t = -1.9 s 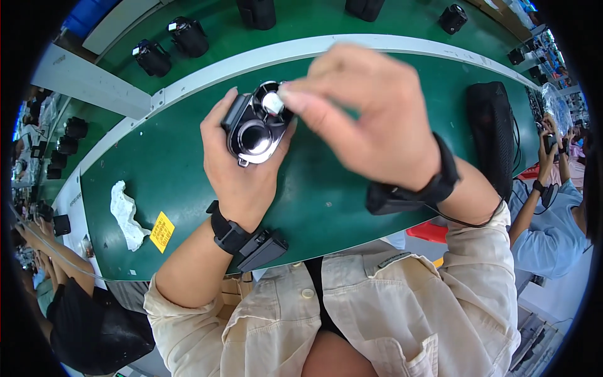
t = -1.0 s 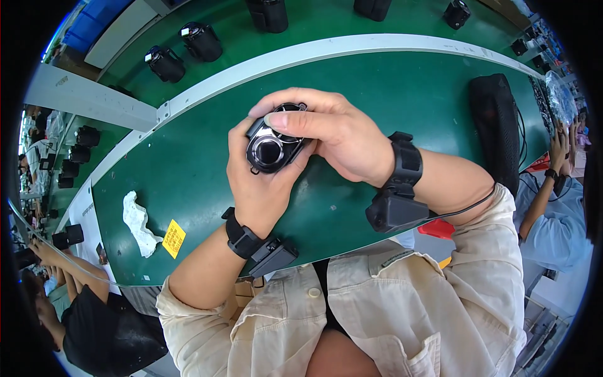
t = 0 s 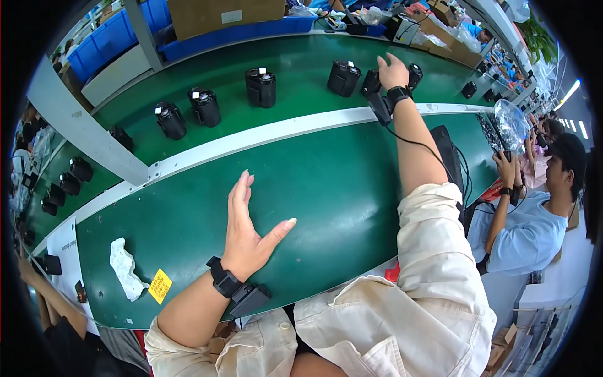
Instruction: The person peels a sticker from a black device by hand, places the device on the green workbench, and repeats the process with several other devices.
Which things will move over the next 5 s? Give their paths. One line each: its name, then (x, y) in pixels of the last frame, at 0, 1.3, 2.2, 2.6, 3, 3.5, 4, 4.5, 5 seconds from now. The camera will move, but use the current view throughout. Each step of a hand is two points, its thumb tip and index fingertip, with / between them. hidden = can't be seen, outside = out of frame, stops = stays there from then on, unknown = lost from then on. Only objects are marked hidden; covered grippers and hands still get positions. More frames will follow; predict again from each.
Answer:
black device with glossy top: (372, 83) (413, 94) stops
black device with glossy top: (344, 78) (282, 228) (287, 227) (281, 226) (280, 229) (275, 226) (283, 227) (282, 234) (277, 231)
right hand: (369, 55)/(383, 56) (286, 222)/(283, 212) (296, 214)/(282, 198) (297, 228)/(282, 210) (274, 206)/(257, 193) (265, 199)/(243, 197) (272, 210)/(248, 197) (271, 220)/(249, 202) (273, 220)/(249, 208)

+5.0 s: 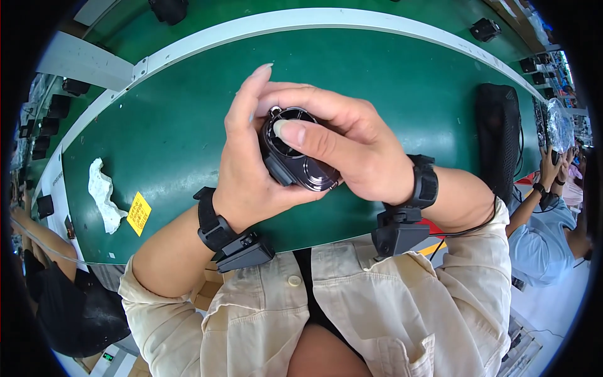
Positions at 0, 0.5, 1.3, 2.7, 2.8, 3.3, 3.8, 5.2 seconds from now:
black device with glossy top: (296, 151) (327, 128) hidden (473, 10) stops
black device with glossy top: outside outside outside (295, 126) (299, 130) (299, 137) (307, 167) (311, 136)
left hand: (329, 176)/(268, 62) (335, 192)/(250, 64) (321, 162)/(237, 62) (332, 172)/(277, 86) (334, 177)/(279, 87) (338, 195)/(290, 94) (329, 242)/(331, 130) (341, 185)/(304, 100)
right hand: (291, 132)/(255, 108) (289, 142)/(258, 100) outside (311, 114)/(318, 101) (312, 111)/(316, 102) (321, 112)/(316, 104) (323, 147)/(327, 125) (343, 123)/(333, 97)

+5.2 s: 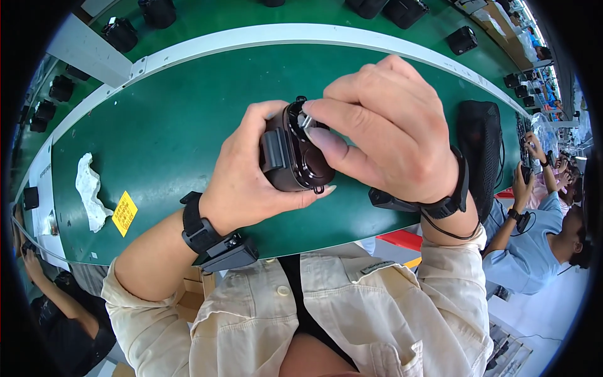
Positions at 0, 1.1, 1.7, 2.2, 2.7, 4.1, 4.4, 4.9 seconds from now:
black device with glossy top: (296, 148) (286, 149) (280, 164) (288, 169) (290, 156) (289, 145) (273, 123) outside
left hand: (325, 192)/(293, 110) (317, 203)/(296, 111) (311, 208)/(289, 115) (313, 208)/(295, 117) (311, 193)/(282, 106) (309, 190)/(290, 100) (302, 163)/(266, 83) (288, 130)/(235, 61)
right hand: (329, 132)/(322, 107) (314, 119)/(313, 111) (315, 132)/(316, 131) (317, 148)/(323, 138) (295, 127)/(261, 111) (290, 118)/(250, 113) (259, 157)/(247, 65) outside

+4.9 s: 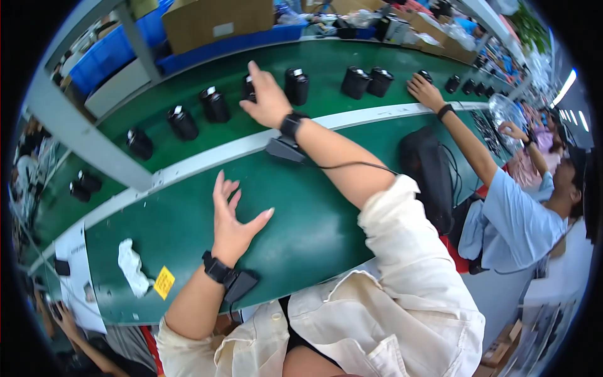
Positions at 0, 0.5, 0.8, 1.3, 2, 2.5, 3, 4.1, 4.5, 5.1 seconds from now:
black device with glossy top: (252, 89) (273, 96) stops
black device with glossy top: (296, 86) (296, 86) (296, 86) (329, 91) (138, 214) (131, 229) stops
black device with glossy top: (355, 83) (355, 83) (361, 82) (369, 84) (182, 195) (164, 215) stops
black device with glossy top: (380, 82) hidden hidden hidden (191, 157) (185, 182) (209, 228) (203, 249) (203, 244) (204, 238)
left hand: (269, 213)/(223, 172) (295, 189)/(266, 133) (335, 97)/(297, 62) (338, 103)/(318, 86) (157, 220)/(126, 212) (137, 256)/(116, 247) (84, 279)/(94, 259) (238, 261)/(192, 213) (223, 241)/(179, 212) (220, 230)/(176, 209)
right hand: (246, 105)/(256, 62) (337, 66)/(351, 46) (361, 88)/(370, 72) (368, 83)/(380, 83) (199, 203)/(192, 170) (196, 200)/(172, 162) (229, 248)/(178, 189) (230, 257)/(192, 222) (218, 247)/(202, 231) (214, 222)/(203, 210)

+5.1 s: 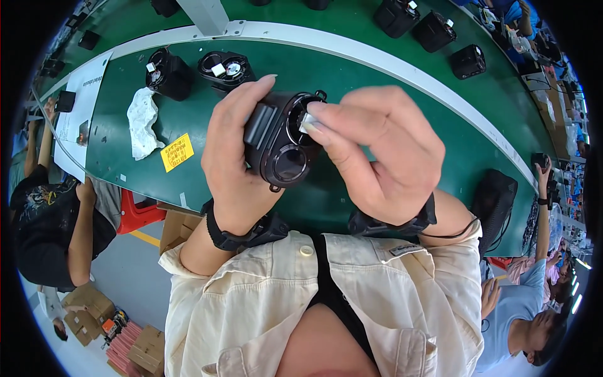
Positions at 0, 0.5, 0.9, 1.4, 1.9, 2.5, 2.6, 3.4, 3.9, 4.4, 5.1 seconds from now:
black device with glossy top: (285, 139) (285, 146) (287, 151) (288, 140) (291, 137) (285, 133) (286, 133) (489, 86) (504, 99) stops
black device with glossy top: (433, 32) (433, 32) (433, 32) (433, 32) (433, 32) (433, 32) (433, 32) (433, 32) (507, 70) (405, 104) (306, 150)
left hand: (303, 136)/(266, 78) (303, 145)/(269, 92) (309, 143)/(271, 98) (313, 143)/(279, 95) (309, 140)/(275, 94) (311, 146)/(269, 93) (312, 146)/(270, 92) (311, 144)/(265, 74) (307, 140)/(269, 76) (337, 175)/(304, 83) (332, 165)/(288, 85)
right hand: (321, 131)/(324, 109) (305, 147)/(279, 104) (310, 146)/(283, 113) (313, 107)/(277, 96) (318, 107)/(278, 91) (299, 111)/(271, 97) (300, 109)/(272, 95) (490, 75)/(496, 82) (466, 59)/(490, 49) (409, 116)/(425, 61) (329, 133)/(337, 128)

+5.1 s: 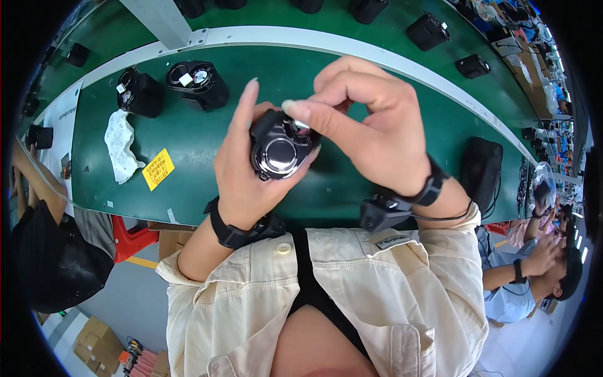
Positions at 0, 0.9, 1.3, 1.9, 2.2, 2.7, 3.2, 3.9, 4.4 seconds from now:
black device with glossy top: (283, 144) (269, 140) (269, 139) (264, 144) (298, 119) (479, 78) (489, 89) stops
black device with glossy top: (427, 31) (427, 31) (427, 31) (427, 31) (427, 31) (427, 31) (481, 52) (265, 127) (278, 141)
left hand: (310, 153)/(254, 81) (291, 141)/(219, 82) (291, 138)/(223, 81) (295, 145)/(215, 86) (305, 153)/(219, 83) (276, 141)/(196, 91) (265, 136)/(196, 92) (306, 157)/(220, 73) (304, 154)/(231, 81)
right hand: (299, 120)/(306, 114) (282, 101)/(264, 85) (278, 120)/(250, 102) (280, 117)/(245, 103) (317, 83)/(285, 78) (490, 69)/(487, 67) (451, 50)/(467, 43) (293, 166)/(258, 101) (274, 129)/(275, 115)

